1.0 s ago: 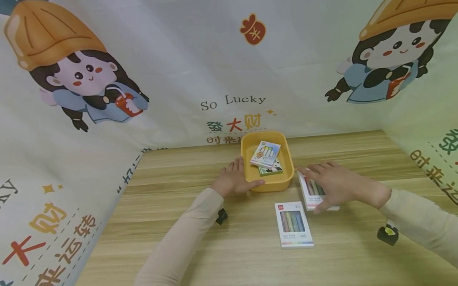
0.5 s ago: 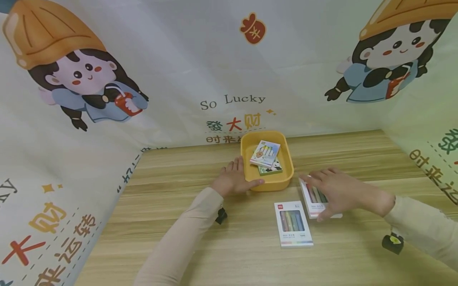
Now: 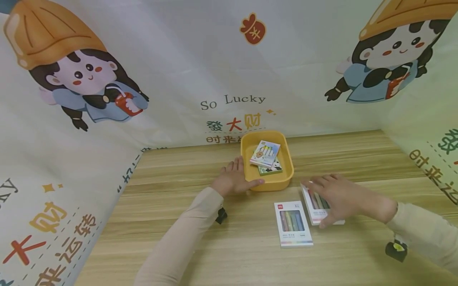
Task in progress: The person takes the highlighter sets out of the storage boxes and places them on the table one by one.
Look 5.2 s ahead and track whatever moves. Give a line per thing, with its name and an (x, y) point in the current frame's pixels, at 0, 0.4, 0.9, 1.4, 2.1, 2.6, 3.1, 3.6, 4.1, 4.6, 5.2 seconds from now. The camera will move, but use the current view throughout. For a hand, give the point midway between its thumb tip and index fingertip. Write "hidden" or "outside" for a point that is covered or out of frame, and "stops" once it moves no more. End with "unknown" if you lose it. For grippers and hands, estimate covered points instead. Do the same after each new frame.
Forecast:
white highlighter pack with window: (322, 203) (324, 208) (325, 214) (324, 218) stops
right hand: (298, 199) (299, 203) (299, 209) (299, 212) (299, 214) (299, 215) (299, 215) (299, 212) (296, 208) (291, 201) (278, 182)

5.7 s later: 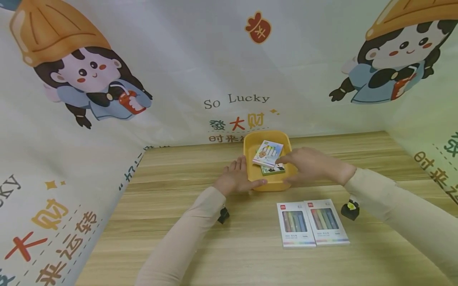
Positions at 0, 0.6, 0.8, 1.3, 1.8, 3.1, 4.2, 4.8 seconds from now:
right hand: (271, 170) (263, 158) (261, 157) (259, 155) (259, 152) (254, 151) stops

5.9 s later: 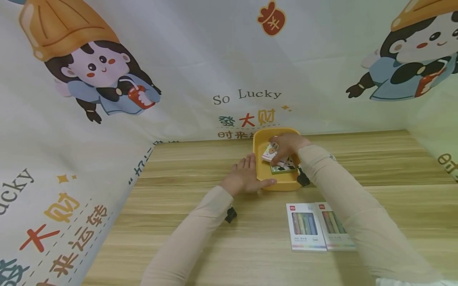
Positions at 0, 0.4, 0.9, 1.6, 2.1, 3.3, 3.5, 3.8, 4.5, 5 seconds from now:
cartoon bear highlighter pack: (277, 152) (277, 150) (277, 148) (280, 147) (282, 146) (289, 152) (290, 153) (292, 154) (296, 157) (301, 161)
right hand: (261, 151) (262, 150) (262, 147) (265, 146) (266, 145) (272, 150) (273, 150) (274, 152) (279, 157) (282, 160)

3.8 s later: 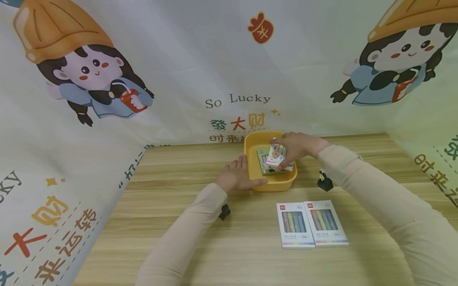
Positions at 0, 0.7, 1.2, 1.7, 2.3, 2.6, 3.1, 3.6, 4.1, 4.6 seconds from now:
cartoon bear highlighter pack: (281, 156) (286, 159) (290, 162) (296, 165) (300, 169) (303, 171) (307, 174) (314, 179) (320, 184) (325, 187)
right hand: (265, 154) (269, 158) (273, 161) (277, 163) (282, 168) (284, 169) (288, 173) (294, 177) (299, 181) (304, 184)

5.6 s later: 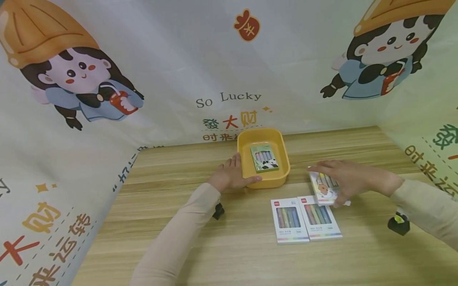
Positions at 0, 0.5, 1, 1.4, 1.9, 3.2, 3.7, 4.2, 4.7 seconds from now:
cartoon bear highlighter pack: (328, 188) (335, 191) (339, 196) (343, 199) (345, 202) (349, 207) (349, 209) stops
right hand: (307, 185) (314, 189) (318, 193) (321, 197) (324, 200) (327, 203) (328, 205) stops

